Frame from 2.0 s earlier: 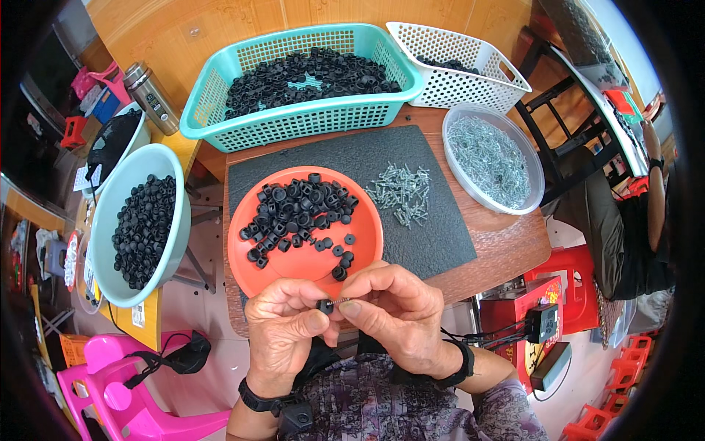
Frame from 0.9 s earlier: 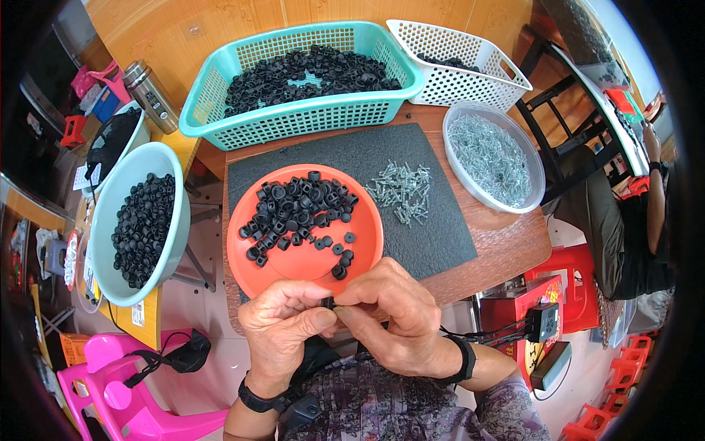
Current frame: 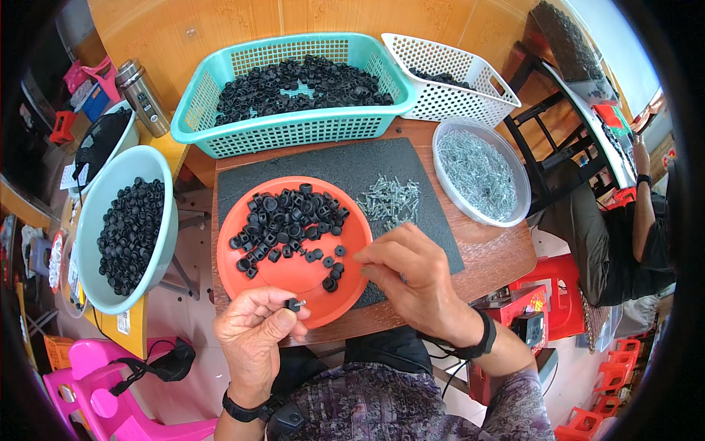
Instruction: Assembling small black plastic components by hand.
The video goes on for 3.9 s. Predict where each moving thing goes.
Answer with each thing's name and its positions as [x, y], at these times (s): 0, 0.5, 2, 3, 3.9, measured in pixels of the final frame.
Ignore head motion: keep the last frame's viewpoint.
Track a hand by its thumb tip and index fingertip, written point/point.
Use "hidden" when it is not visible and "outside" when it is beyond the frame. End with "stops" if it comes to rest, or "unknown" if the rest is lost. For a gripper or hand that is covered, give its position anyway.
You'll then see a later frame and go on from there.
small black plastic wheel: [293, 304] [291, 303] [288, 296] [285, 279] [292, 295]
thin metal axle pin: [302, 302] [301, 300] [297, 291] [294, 272] [302, 290]
black plastic caster housing: [329, 284] hidden [319, 283] [300, 289] [315, 291]
left hand: [291, 310]/[286, 295] [286, 306]/[282, 297] [286, 302]/[277, 290] [290, 286]/[277, 275] [293, 303]/[282, 288]
right hand: [368, 272]/[364, 258] [344, 282]/[343, 277] [340, 288]/[332, 279] [307, 302]/[310, 278] [321, 303]/[325, 282]

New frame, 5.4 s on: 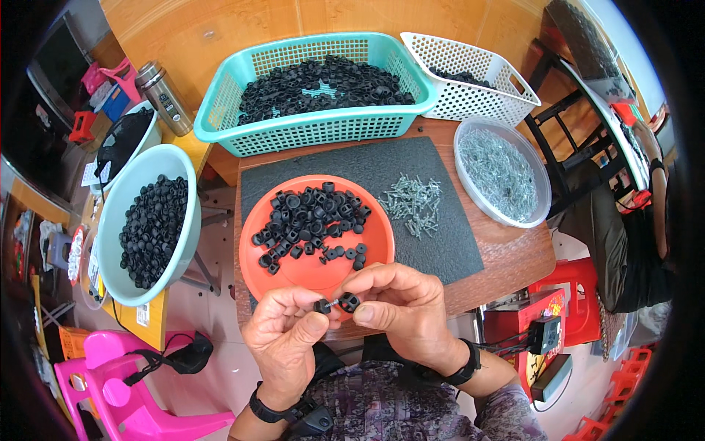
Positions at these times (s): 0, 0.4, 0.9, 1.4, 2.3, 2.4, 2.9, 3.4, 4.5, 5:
small black plastic wheel: [322, 306] [332, 313] [334, 310] [335, 308] [341, 311] [342, 311] hidden hidden hidden hidden
black plastic caster housing: [348, 302] [352, 300] [346, 300] [347, 300] [347, 304] [348, 305] [354, 309] [354, 310] [357, 316] [357, 320]
left hand: [322, 315]/[309, 296] [338, 321]/[319, 304] [343, 320]/[321, 303] [344, 319]/[326, 303] [355, 321]/[331, 293] [355, 322]/[332, 294] [359, 325]/[341, 292] [361, 326]/[343, 291] [364, 333]/[349, 300] [367, 331]/[345, 304]
right hand: [357, 314]/[350, 286] [365, 303]/[353, 285] [360, 307]/[350, 285] [359, 307]/[350, 283] [359, 310]/[354, 290] [360, 310]/[358, 292] [368, 312]/[366, 297] [368, 312]/[365, 297] [368, 316]/[368, 308] [366, 320]/[366, 311]

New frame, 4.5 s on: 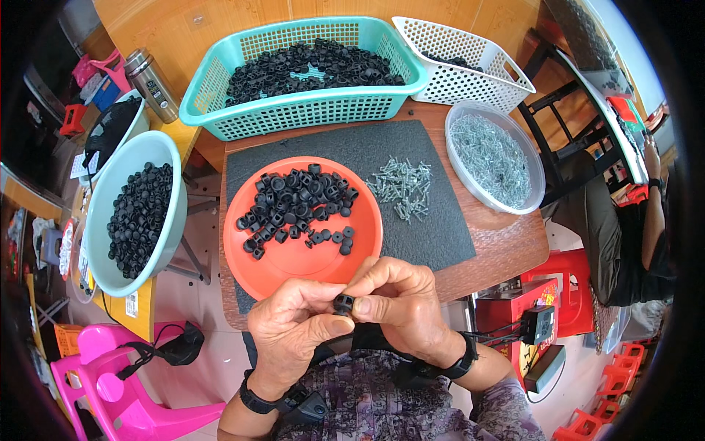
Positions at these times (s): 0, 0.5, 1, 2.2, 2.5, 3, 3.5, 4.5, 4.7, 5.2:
black plastic caster housing: [344, 303] [343, 307] [341, 321] hidden hidden hidden hidden hidden hidden hidden
small black plastic wheel: hidden hidden hidden hidden [308, 245] [309, 279] [323, 286] [307, 282] [308, 280] [301, 281]
left hand: [351, 321]/[335, 286] [353, 319]/[331, 290] [360, 335]/[333, 304] [297, 273]/[290, 252] [309, 255]/[304, 241] [314, 290]/[300, 274] [332, 293]/[315, 280] [309, 288]/[294, 278] [312, 287]/[298, 275] [303, 286]/[289, 277]
right hand: [355, 304]/[355, 294] [353, 308]/[353, 298] [353, 322]/[351, 311] [459, 92]/[459, 83] [442, 183]/[437, 177] [357, 284]/[354, 275] [337, 284]/[332, 283] [420, 222]/[427, 223] [423, 224]/[429, 226] [415, 237]/[419, 233]

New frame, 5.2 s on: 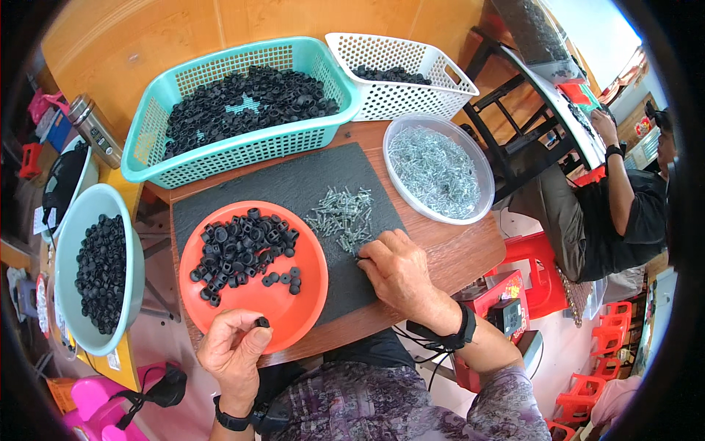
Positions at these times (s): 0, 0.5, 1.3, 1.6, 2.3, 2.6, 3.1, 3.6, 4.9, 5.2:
small black plastic wheel: [262, 322] [267, 323] [277, 332] [278, 330] [279, 328] [277, 328] [266, 324] [243, 319] [214, 324] [218, 322]
thin metal axle pin: hidden hidden [282, 332] [284, 328] [283, 327] [281, 325] [277, 322] [252, 316] [223, 320] [226, 317]
black plastic caster housing: hidden hidden hidden hidden hidden hidden hidden hidden [244, 279] [255, 308]
left hand: [264, 327]/[250, 319] [271, 330]/[257, 317] [276, 341]/[268, 321] [280, 338]/[269, 321] [277, 334]/[267, 319] [277, 336]/[271, 319] [263, 327]/[259, 314] [240, 325]/[235, 313] [208, 328]/[205, 319] [213, 325]/[207, 315]
right hand: [366, 261]/[369, 257] [373, 269]/[368, 258] [299, 333]/[291, 322] [295, 327]/[296, 317] [291, 328]/[296, 320] [293, 332]/[292, 326] [309, 309]/[304, 290] [315, 274]/[301, 265] [261, 304]/[258, 297] [264, 316]/[257, 305]

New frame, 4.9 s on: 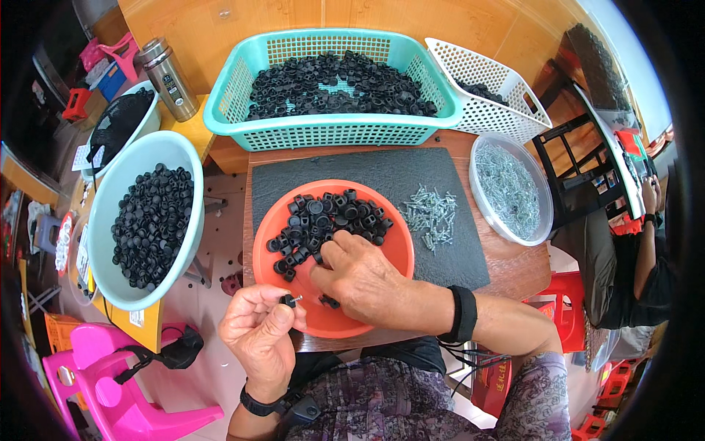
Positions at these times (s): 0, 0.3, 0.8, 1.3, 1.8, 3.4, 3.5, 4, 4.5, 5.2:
small black plastic wheel: [287, 301] [295, 299] [322, 297] [337, 307] [349, 314] [361, 311] [360, 311] [364, 313] [364, 315] [370, 319]
thin metal axle pin: [298, 298] [306, 296] [333, 294] [347, 305] [360, 311] hidden hidden hidden hidden hidden
black plastic caster housing: [319, 259] [333, 291] [346, 304] [359, 303] [373, 303] [370, 308] [370, 307] [372, 310] [373, 313] [377, 316]
left hand: [282, 304]/[276, 294] [292, 302]/[282, 290] [319, 303]/[308, 289] [339, 317]/[322, 297] [351, 322]/[334, 305] [366, 320]/[353, 304] [366, 320]/[352, 304] [370, 324]/[357, 299] [371, 324]/[358, 298] [382, 328]/[362, 300]
right hand: [332, 288]/[330, 279] [340, 300]/[337, 288] [352, 317]/[351, 299] [365, 316]/[367, 290] [380, 312]/[373, 287] [376, 319]/[373, 295] [375, 317]/[373, 295] [379, 320]/[377, 298] [379, 323]/[378, 304] [382, 324]/[386, 307]

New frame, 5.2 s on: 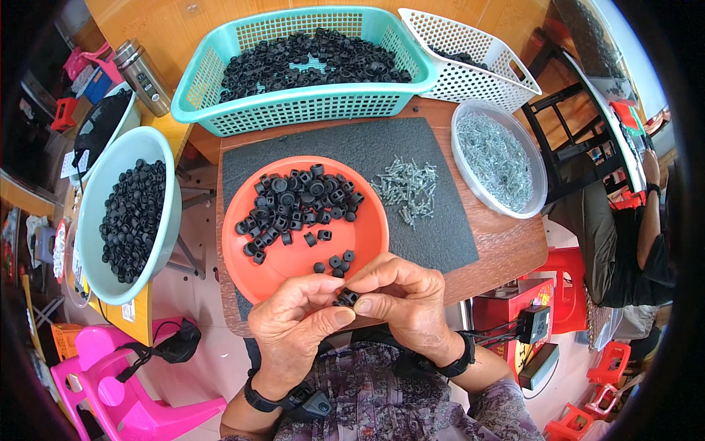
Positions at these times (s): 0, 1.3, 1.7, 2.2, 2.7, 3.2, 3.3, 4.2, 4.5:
black plastic caster housing: [348, 298] [348, 295] [347, 297] [353, 297] [353, 295] [356, 302] [356, 301] [354, 313] [352, 311]
left hand: [353, 311]/[331, 281] [354, 310]/[337, 278] [354, 312]/[339, 280] [360, 310]/[349, 278] [361, 310]/[348, 282] [373, 323]/[347, 288] [372, 323]/[345, 288] [372, 329]/[345, 304] [369, 325]/[342, 302]
right hand: [355, 306]/[356, 287] [355, 301]/[356, 288] [356, 302]/[356, 288] [362, 297]/[362, 284] [363, 295]/[362, 283] [367, 302]/[367, 290] [366, 302]/[367, 290] [363, 312]/[364, 302] [363, 308]/[362, 299]

